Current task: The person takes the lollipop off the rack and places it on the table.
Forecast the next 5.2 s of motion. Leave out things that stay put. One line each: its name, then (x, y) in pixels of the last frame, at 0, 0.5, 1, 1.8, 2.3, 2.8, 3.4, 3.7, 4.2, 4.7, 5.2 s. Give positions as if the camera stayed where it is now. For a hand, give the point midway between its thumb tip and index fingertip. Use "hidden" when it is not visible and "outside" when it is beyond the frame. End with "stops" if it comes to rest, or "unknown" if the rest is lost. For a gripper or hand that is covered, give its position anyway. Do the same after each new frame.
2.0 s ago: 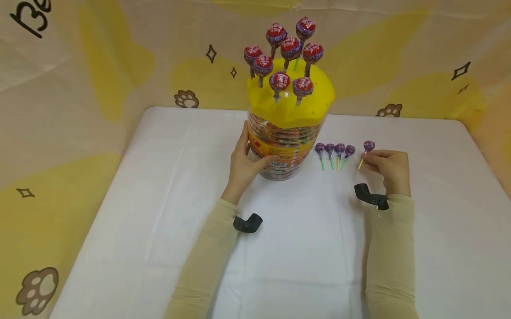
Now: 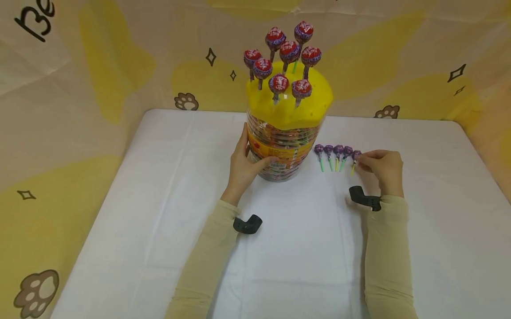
purple lollipop with yellow stick: (301, 90) (301, 90) (301, 90) (302, 90) (321, 78) (382, 99) (388, 125) (386, 134) (377, 147) (371, 157) (368, 158)
right hand: (356, 157) (350, 128) (329, 108) (294, 101) (310, 89) (366, 109) (375, 131) (375, 140) (370, 153) (366, 163) (364, 163)

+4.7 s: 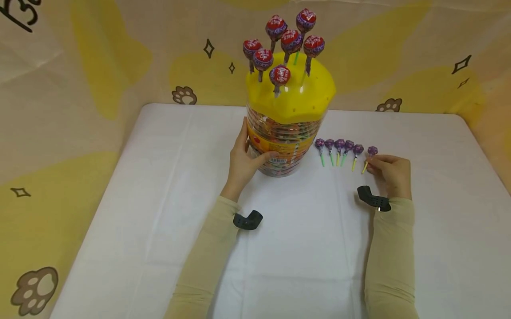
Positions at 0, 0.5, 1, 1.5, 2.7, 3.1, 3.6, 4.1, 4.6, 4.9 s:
purple lollipop with yellow stick: (314, 48) (314, 48) (314, 48) (314, 48) (314, 48) (314, 48) (311, 48) (318, 36) (365, 50) (380, 72)
right hand: (367, 158) (366, 159) (363, 158) (367, 156) (333, 92) (311, 76) (303, 69) (308, 58) (348, 69) (362, 90)

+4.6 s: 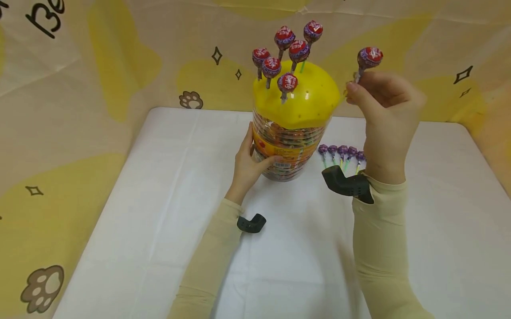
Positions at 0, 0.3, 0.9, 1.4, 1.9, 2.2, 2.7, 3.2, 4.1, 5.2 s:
purple lollipop with yellow stick: (369, 59) (383, 80) (392, 114) (403, 128) (389, 154) (386, 160) (381, 162) stops
right hand: (353, 78) (366, 97) (376, 127) (388, 139) (381, 163) (378, 169) (376, 170) (371, 171) (379, 166) (356, 114)

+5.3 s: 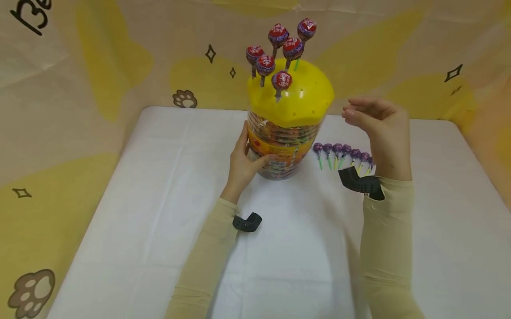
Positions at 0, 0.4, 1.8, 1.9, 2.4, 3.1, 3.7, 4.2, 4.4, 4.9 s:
purple lollipop with green stick: (307, 30) (307, 30) (305, 32) (305, 32) (321, 21) (350, 58) (370, 98) (394, 122) (399, 127) (397, 142)
right hand: (347, 105) (339, 85) (298, 49) (297, 49) (306, 36) (329, 72) (352, 107) (380, 132) (387, 137) (388, 149)

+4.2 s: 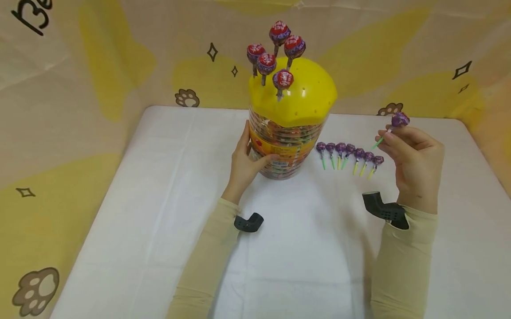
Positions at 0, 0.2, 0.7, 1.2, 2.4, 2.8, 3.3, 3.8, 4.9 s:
purple lollipop with green stick: (399, 121) (403, 126) (401, 141) (395, 159) (388, 163) (387, 163) (388, 165) stops
right hand: (385, 131) (392, 137) (392, 148) (388, 166) (382, 170) (381, 170) (382, 172) (388, 157) (314, 118)

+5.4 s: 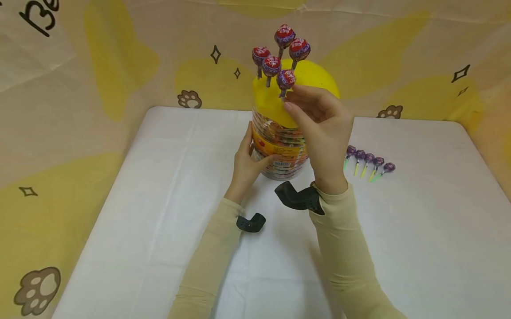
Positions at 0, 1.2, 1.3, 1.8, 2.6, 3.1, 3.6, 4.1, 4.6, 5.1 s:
purple lollipop with yellow stick: (286, 82) (287, 78) (292, 72) (329, 89) (348, 124) (345, 147) (339, 165) (335, 172) stops
right hand: (287, 94) (281, 88) (283, 85) (316, 99) (337, 135) (340, 158) (336, 174) (333, 181) stops

